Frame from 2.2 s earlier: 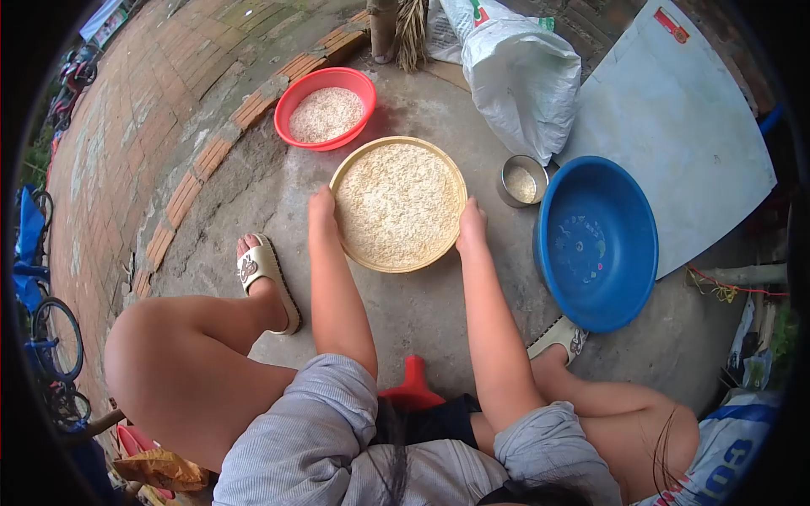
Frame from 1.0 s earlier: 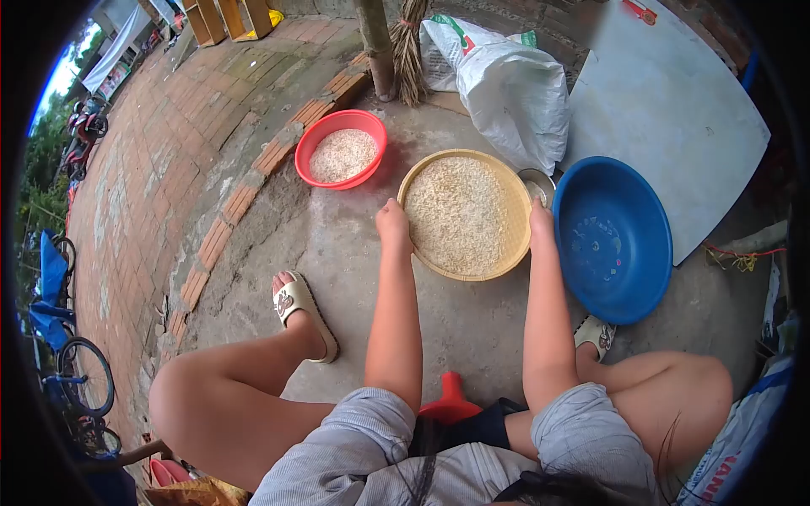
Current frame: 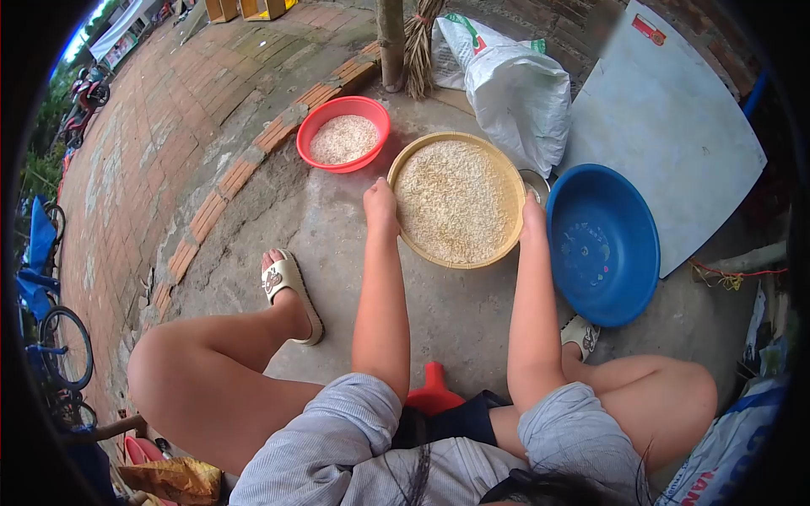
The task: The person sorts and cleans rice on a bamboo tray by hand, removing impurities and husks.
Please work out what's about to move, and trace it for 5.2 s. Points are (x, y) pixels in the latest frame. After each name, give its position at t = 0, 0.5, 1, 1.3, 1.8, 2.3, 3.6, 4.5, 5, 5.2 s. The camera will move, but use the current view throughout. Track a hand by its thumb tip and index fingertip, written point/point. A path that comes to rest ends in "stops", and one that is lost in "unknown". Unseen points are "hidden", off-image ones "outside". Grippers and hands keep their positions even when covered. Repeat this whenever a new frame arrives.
round bamboo tray of rice: (456, 200) (459, 197) (456, 209) (428, 219) (440, 240) stops
left hand: (381, 178)/(395, 184) (384, 171)/(398, 178) (384, 189)/(397, 195) (359, 201)/(371, 209) (383, 224)/(381, 231) (436, 228)/(431, 211) (447, 205)/(445, 204) (471, 191)/(471, 184) (471, 195)/(474, 190) (467, 196)/(472, 192)
right hand: (525, 189)/(508, 190) (531, 186)/(515, 190) (526, 195)/(514, 198) (496, 204)/(491, 216) (492, 236)/(495, 244) (492, 236)/(495, 246) (516, 222)/(501, 214) (475, 206)/(457, 200) stops

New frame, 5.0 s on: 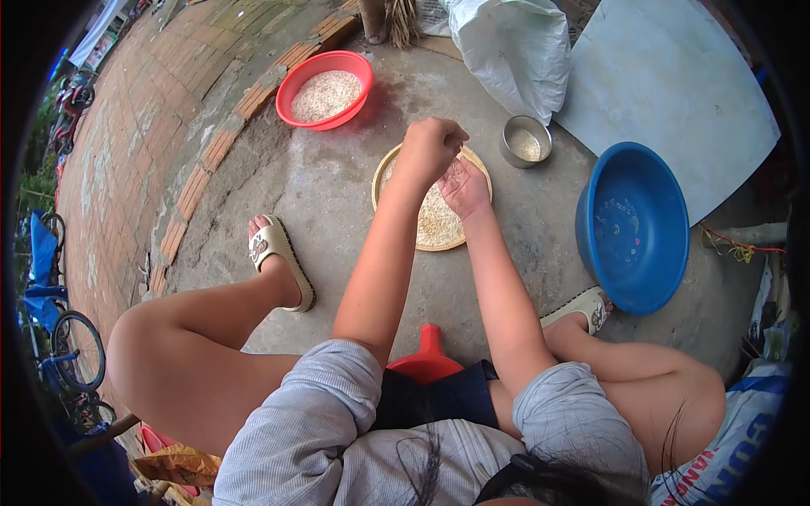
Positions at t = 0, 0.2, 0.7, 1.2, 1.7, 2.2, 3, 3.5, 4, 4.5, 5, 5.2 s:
left hand: (457, 140)/(460, 135) (453, 142)/(459, 137) (458, 147)/(461, 144) (460, 143)/(456, 138) (446, 138)/(443, 136) (415, 149)/(411, 150) (382, 188)/(390, 190) (389, 177)/(403, 183) (385, 178)/(398, 182) (406, 168)/(417, 172) (413, 175)/(425, 180) (404, 171)/(416, 174)
right hand: (463, 156)/(445, 150) (464, 159)/(445, 152) (461, 160)/(447, 155) (470, 157)/(456, 150) (565, 90)/(551, 91) (508, 171)/(511, 163) (414, 198)/(416, 189) (400, 188)/(397, 185) (434, 237)/(431, 230) (427, 194)/(427, 185) (415, 204)/(414, 197) (428, 199)/(430, 185)

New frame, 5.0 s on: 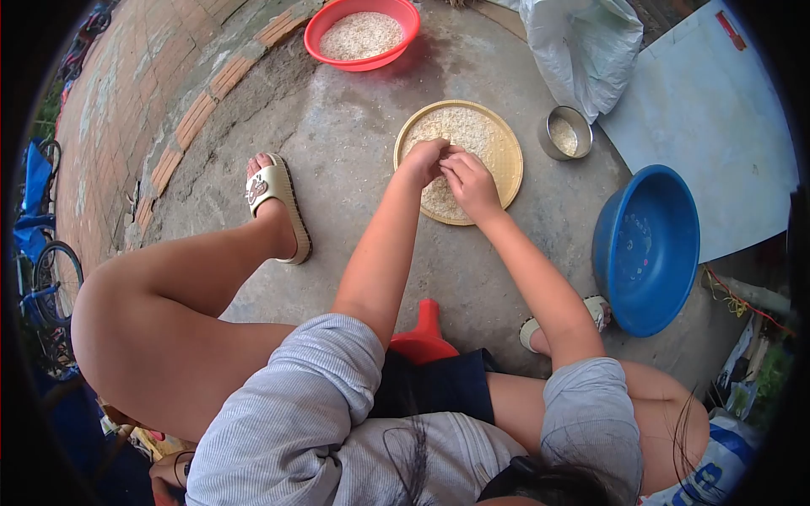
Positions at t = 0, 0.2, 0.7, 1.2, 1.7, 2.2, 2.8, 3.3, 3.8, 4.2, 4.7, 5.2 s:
round bamboo tray of rice: (458, 162) (458, 162) (458, 162) (458, 162) (458, 162) (458, 162) (458, 162) (446, 165) (462, 187) (498, 201) (470, 189) (467, 178)
left hand: (445, 140)/(457, 148) (438, 133)/(451, 139) (446, 145)/(457, 152) (433, 136)/(442, 143) (453, 123)/(463, 132) (502, 95)/(493, 89) (387, 104)/(387, 107) (385, 128)/(383, 138) (408, 149)/(397, 160) (455, 162)/(443, 171) (426, 151)/(410, 162) (422, 145)/(409, 151)
right hand: (446, 172)/(447, 165) (461, 170)/(468, 155) (451, 173)/(452, 168) (451, 197)/(452, 189) (479, 133)/(479, 133) (533, 140)/(533, 132) (574, 170)/(570, 171) (514, 162)/(518, 168) (521, 181)/(524, 187) (556, 200)/(560, 207) (529, 188)/(534, 193) (529, 170)/(533, 176)

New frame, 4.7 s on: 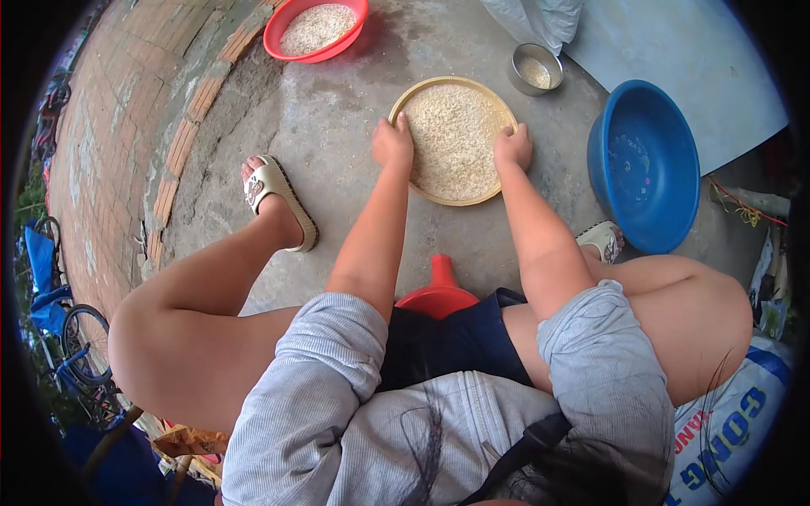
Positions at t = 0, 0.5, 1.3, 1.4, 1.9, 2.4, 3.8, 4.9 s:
round bamboo tray of rice: (453, 140) (448, 131) (445, 134) (424, 135) (430, 135) (463, 134) (427, 137) (427, 136)
left hand: (401, 114)/(390, 128) (397, 110)/(386, 119) (399, 109)/(383, 123) (379, 114)/(366, 130) (382, 113)/(365, 126) (429, 120)/(397, 108) (481, 131)/(473, 107) (452, 170)/(460, 143)
right hand: (509, 127)/(517, 131) (505, 110)/(511, 115) (491, 114)/(511, 121) (471, 119)/(494, 122) (457, 130)/(497, 116) (501, 117)/(526, 115) (490, 125)/(493, 122) (482, 121)/(479, 117)

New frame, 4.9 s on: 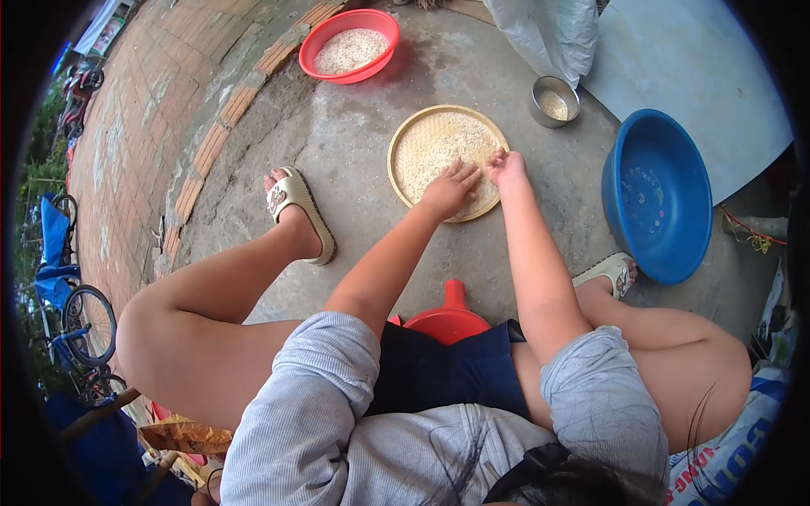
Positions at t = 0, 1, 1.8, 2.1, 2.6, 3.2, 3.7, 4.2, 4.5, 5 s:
left hand: (471, 195)/(479, 170) (480, 201)/(483, 197) (482, 119)/(485, 110) (445, 132)/(444, 119) (452, 143)/(448, 124) (432, 141)/(441, 132) (431, 151)/(440, 149) (422, 119)/(440, 113) (445, 116)/(467, 110) (460, 119)/(485, 116)
right hand: (502, 150)/(498, 146) (507, 143)/(512, 150) (496, 128)/(498, 127) (546, 98)/(548, 103) (539, 93)/(543, 85) (455, 162)/(459, 144) (447, 156)/(450, 156) (419, 146)/(417, 126) (454, 118)/(455, 101) (447, 128)/(440, 115)

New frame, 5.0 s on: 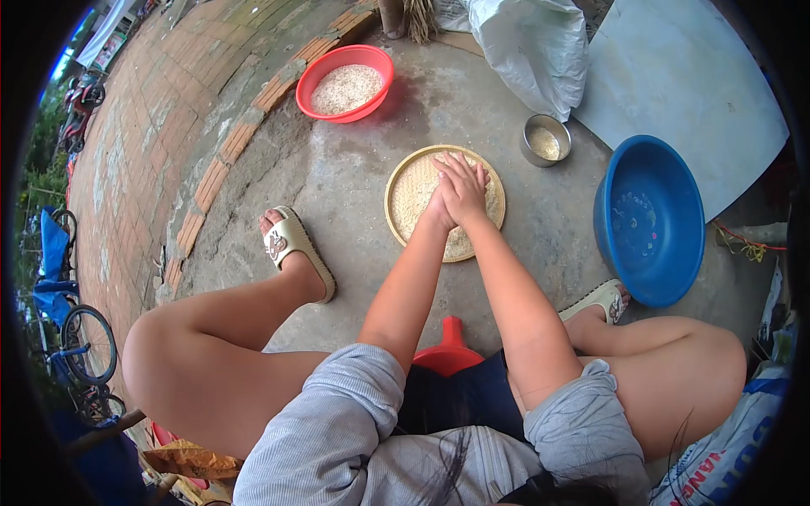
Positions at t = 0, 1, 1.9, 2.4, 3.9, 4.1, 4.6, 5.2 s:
left hand: (455, 163)/(478, 159) (442, 165)/(445, 164) (469, 177)/(471, 169) (459, 201)/(460, 200) (438, 182)/(438, 175) (410, 160)/(422, 162) (404, 172)/(426, 169) (419, 174)/(435, 173)
right hand: (442, 174)/(435, 159) (498, 177)/(493, 178) (489, 180)/(483, 177) (491, 190)/(490, 191) (460, 198)/(456, 179) (451, 202)/(448, 189) (414, 187)/(413, 183) (440, 188)/(437, 182)

